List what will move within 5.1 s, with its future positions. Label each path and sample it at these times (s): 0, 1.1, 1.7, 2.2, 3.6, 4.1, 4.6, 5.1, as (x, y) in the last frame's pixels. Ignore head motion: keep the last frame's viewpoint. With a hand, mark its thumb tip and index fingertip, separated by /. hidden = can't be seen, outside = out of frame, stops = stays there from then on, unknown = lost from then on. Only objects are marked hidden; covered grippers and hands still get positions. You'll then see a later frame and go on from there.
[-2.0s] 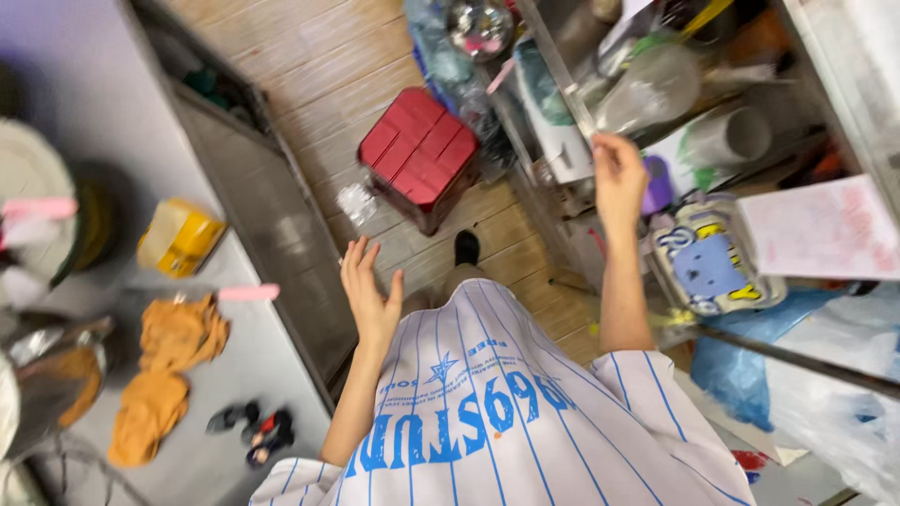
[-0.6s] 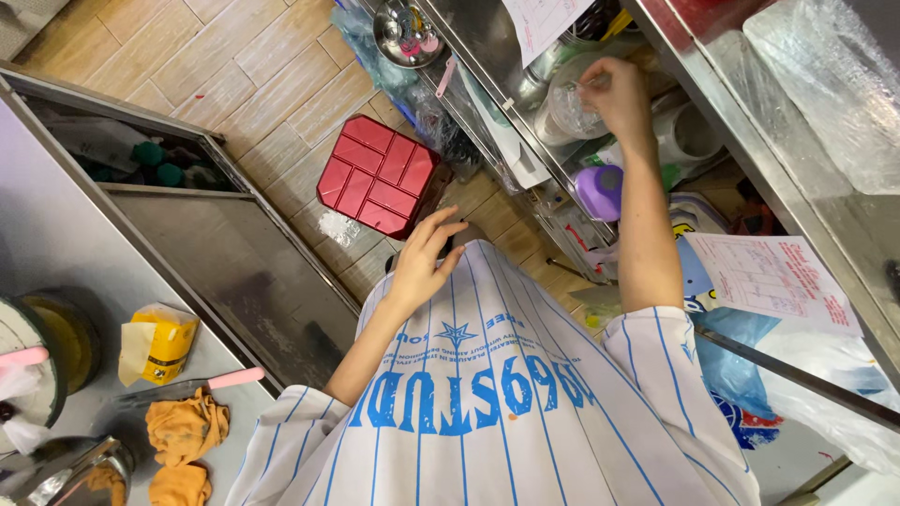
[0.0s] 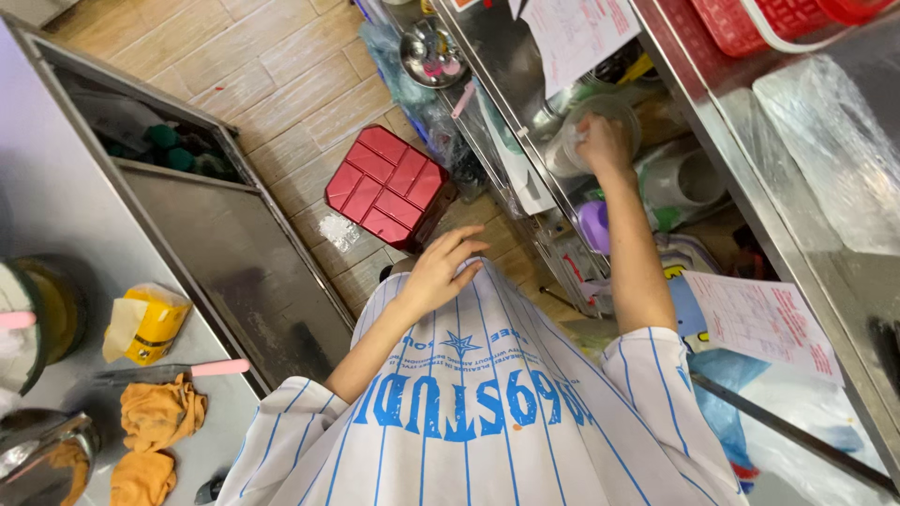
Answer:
navy blue superhero figurine: outside outside outside outside outside (214, 318) (194, 325) (94, 368)
small clear plastic pins: hidden hidden hidden (477, 211) hidden (262, 277) stops
left hand: (479, 268)/(485, 248) (484, 270)/(491, 255) (474, 279)/(479, 264) (450, 313)/(451, 296) (297, 289)/(280, 283) (315, 266)/(287, 267) (297, 276)/(283, 280) (224, 292)/(235, 285)
right hand: (579, 141)/(580, 127) (563, 114)/(567, 107) (603, 80)/(604, 95) (503, 158)/(454, 161) (254, 287)/(244, 297) (199, 225)/(188, 231) (181, 220)/(170, 226) (40, 223)/(16, 196)

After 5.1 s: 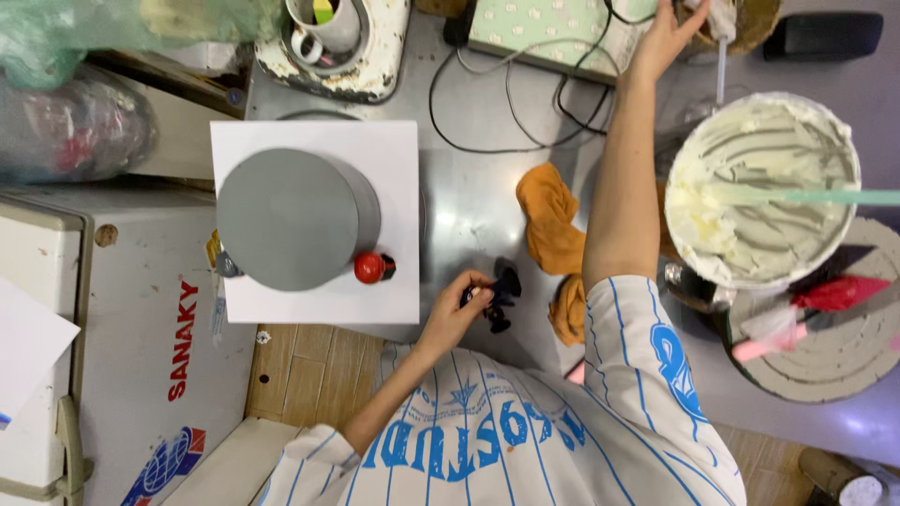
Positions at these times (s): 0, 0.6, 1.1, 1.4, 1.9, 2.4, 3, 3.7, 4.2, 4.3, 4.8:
navy blue superhero figurine: (485, 294) (490, 265) (474, 276) (478, 288) (459, 344) (458, 328) (469, 311) (487, 323) (455, 345) (459, 342) (447, 347)
white hot glue gun: (719, 21) (718, 8) (709, 17) outside (579, 246) (566, 346) (569, 339) (619, 116) (665, 85) (675, 78) (727, 42)
left hand: (490, 290)/(490, 287) (488, 275)/(490, 275) (476, 284)/(480, 283) (479, 290)/(487, 284) (458, 320)/(461, 301) (457, 286)/(459, 281) (458, 283)/(459, 281) (478, 319)/(475, 309) (449, 348)/(448, 338) (452, 345)/(451, 335) (434, 355)/(431, 346)
right hand: outside (667, 13)/(686, 6) (678, 10)/(688, 24) (691, 21)/(709, 11) (563, 270)/(557, 246) (536, 388)/(557, 328) (536, 365)/(570, 339) (583, 127)/(616, 107) (602, 82)/(605, 78) (542, 113)/(543, 101) (501, 104)/(508, 86)

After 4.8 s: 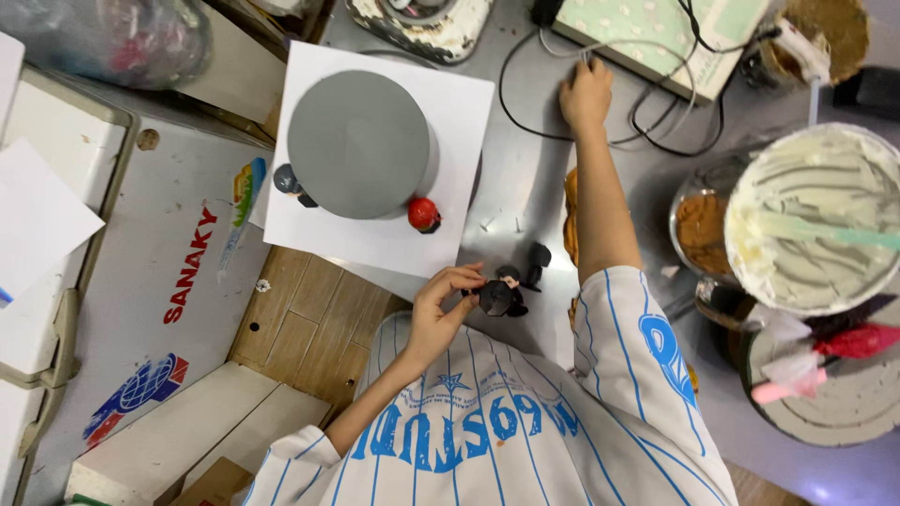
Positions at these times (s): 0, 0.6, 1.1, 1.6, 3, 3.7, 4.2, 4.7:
navy blue superhero figurine: (489, 295) (524, 256) (542, 281) (531, 282) (458, 256) stops
red-caped superhero figurine: (513, 291) (513, 291) (513, 291) (513, 291) (513, 291) (515, 242) (499, 228) (502, 233)
dark gray Batman figurine: (537, 264) (537, 264) (537, 264) (537, 264) (537, 264) (540, 219) stops
white hot glue gun: (802, 53) (802, 53) hidden hidden hidden (783, 40) (796, 29) hidden
small clear plastic pins: (501, 225) (533, 264) (573, 312) (555, 326) (495, 227) hidden hidden hidden
left hand: (479, 298)/(480, 288) (517, 270)/(521, 260) (539, 314)/(546, 313) (523, 328)/(531, 329) (522, 287)/(534, 281) (535, 244)/(540, 225) (534, 236)/(544, 199) (536, 249)/(541, 201)
right hand: (566, 83)/(577, 67) (611, 226)/(616, 221) (590, 357)/(604, 358) (569, 375)/(583, 390) (590, 230)/(602, 216) outside/(797, 7) (754, 5)/(770, 3) outside

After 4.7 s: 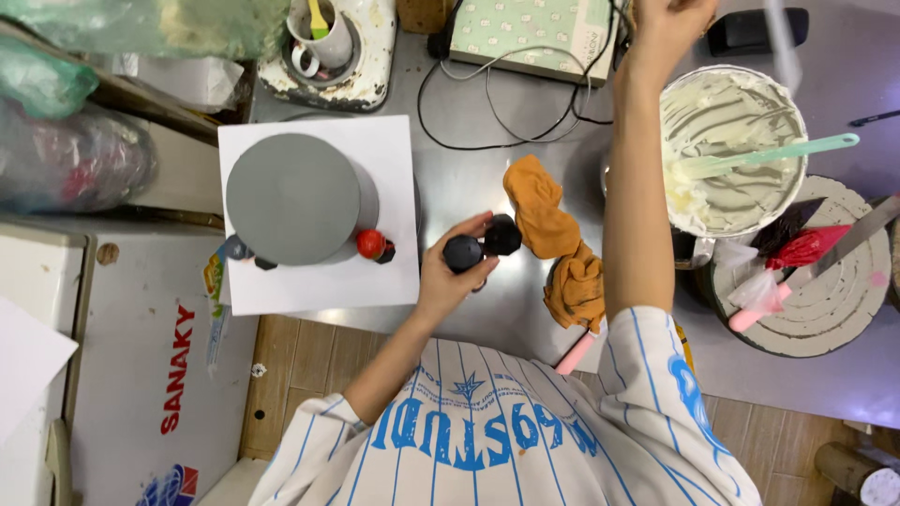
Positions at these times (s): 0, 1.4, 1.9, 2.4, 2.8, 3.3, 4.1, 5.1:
red-caped superhero figurine: (463, 254) (467, 275) (480, 288) (470, 246) (447, 280) (427, 291) (404, 336) (416, 347)
dark gray Batman figurine: (501, 235) (465, 184) (473, 173) (462, 201) (451, 248) (448, 253) (453, 289) (458, 295)
white hot glue gun: hidden (563, 271) (565, 275) (599, 181) (649, 58) hidden hidden hidden
left hand: (495, 262)/(486, 216) (481, 223)/(472, 190) (481, 217)/(468, 188) (467, 227)/(440, 178) (450, 276)/(416, 218) (440, 284)/(397, 226) (444, 309)/(399, 250) (453, 316)/(415, 260)
right hand: outside (538, 297)/(551, 278) (542, 298)/(564, 289) (576, 215)/(581, 186) (605, 59)/(626, 48) (473, 222)/(480, 216) (464, 315)/(471, 295) (511, 274)/(508, 263)

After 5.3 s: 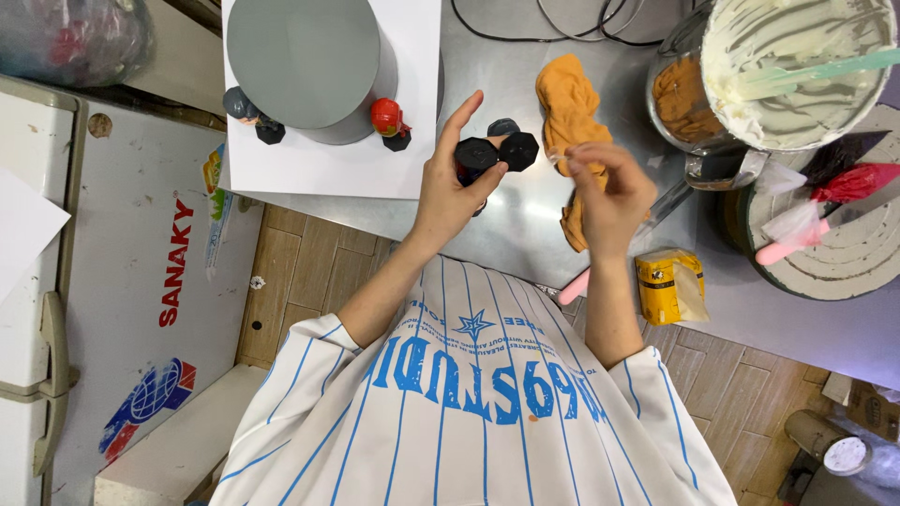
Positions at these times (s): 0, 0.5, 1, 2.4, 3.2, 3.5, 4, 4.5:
red-caped superhero figurine: (475, 159) (496, 157) (494, 153) (521, 191) (514, 194) (510, 192) (535, 192) (560, 238)
dark gray Batman figurine: (512, 145) (527, 140) (524, 128) (540, 120) (545, 123) (548, 124) (587, 169) (598, 193)
small clear plastic pins: hidden (545, 159) hidden (540, 193) hidden hidden hidden hidden
left hand: (502, 169)/(476, 94) (522, 169)/(504, 90) (517, 164)/(492, 80) (524, 180)/(522, 111) (528, 182)/(508, 113) (531, 186)/(491, 108) (563, 202)/(518, 105) (581, 239)/(590, 166)
right hand: (570, 163)/(580, 157) (545, 158)/(563, 176) (543, 165)/(575, 148) (548, 201)/(566, 181) (522, 201)/(547, 197) (521, 203)/(544, 181) (617, 198)/(560, 182) (611, 193)/(577, 189)

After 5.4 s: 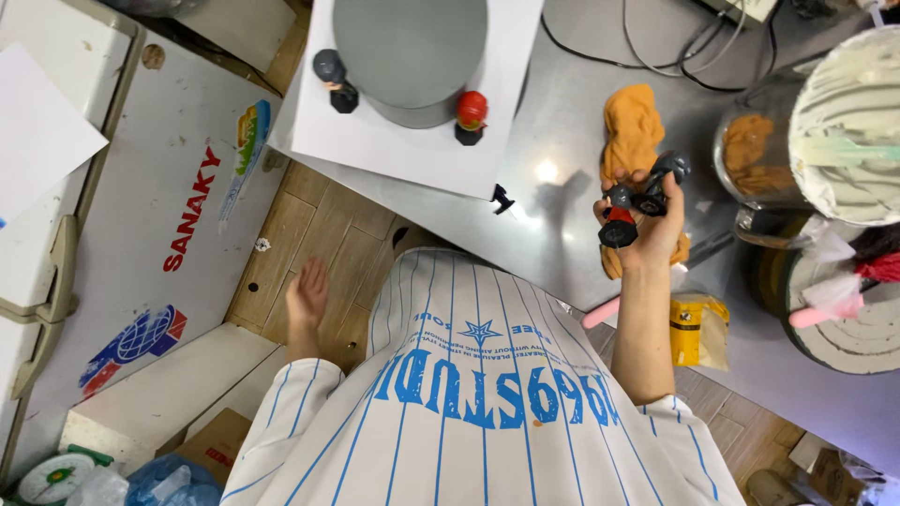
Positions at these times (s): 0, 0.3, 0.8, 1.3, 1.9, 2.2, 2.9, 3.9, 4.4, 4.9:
red-caped superhero figurine: (619, 218) (557, 217) (373, 290) (322, 278) (350, 275) (314, 306) (335, 300) (292, 288) (298, 281) (369, 271)
dark gray Batman figurine: (660, 183) (616, 175) (448, 266) (387, 279) (438, 278) (415, 285) (407, 291) (384, 272) (372, 297) (453, 274)
left hand: (295, 263)/(311, 250) (285, 300)/(280, 294) (267, 293)/(276, 280) (324, 320)/(314, 308) (159, 379)/(178, 387) (290, 301)/(289, 257) (69, 308)/(98, 307) (296, 314)/(287, 291) (299, 288)/(291, 282) (208, 201)/(210, 200)
right hand: (672, 176)/(640, 181) (624, 178)/(583, 175) (470, 275)/(407, 243) (397, 304)/(366, 209) (460, 300)/(426, 211) (439, 311)/(399, 226) (416, 310)/(392, 221) (401, 287)/(375, 203) (376, 317)/(377, 217) (466, 280)/(457, 206)

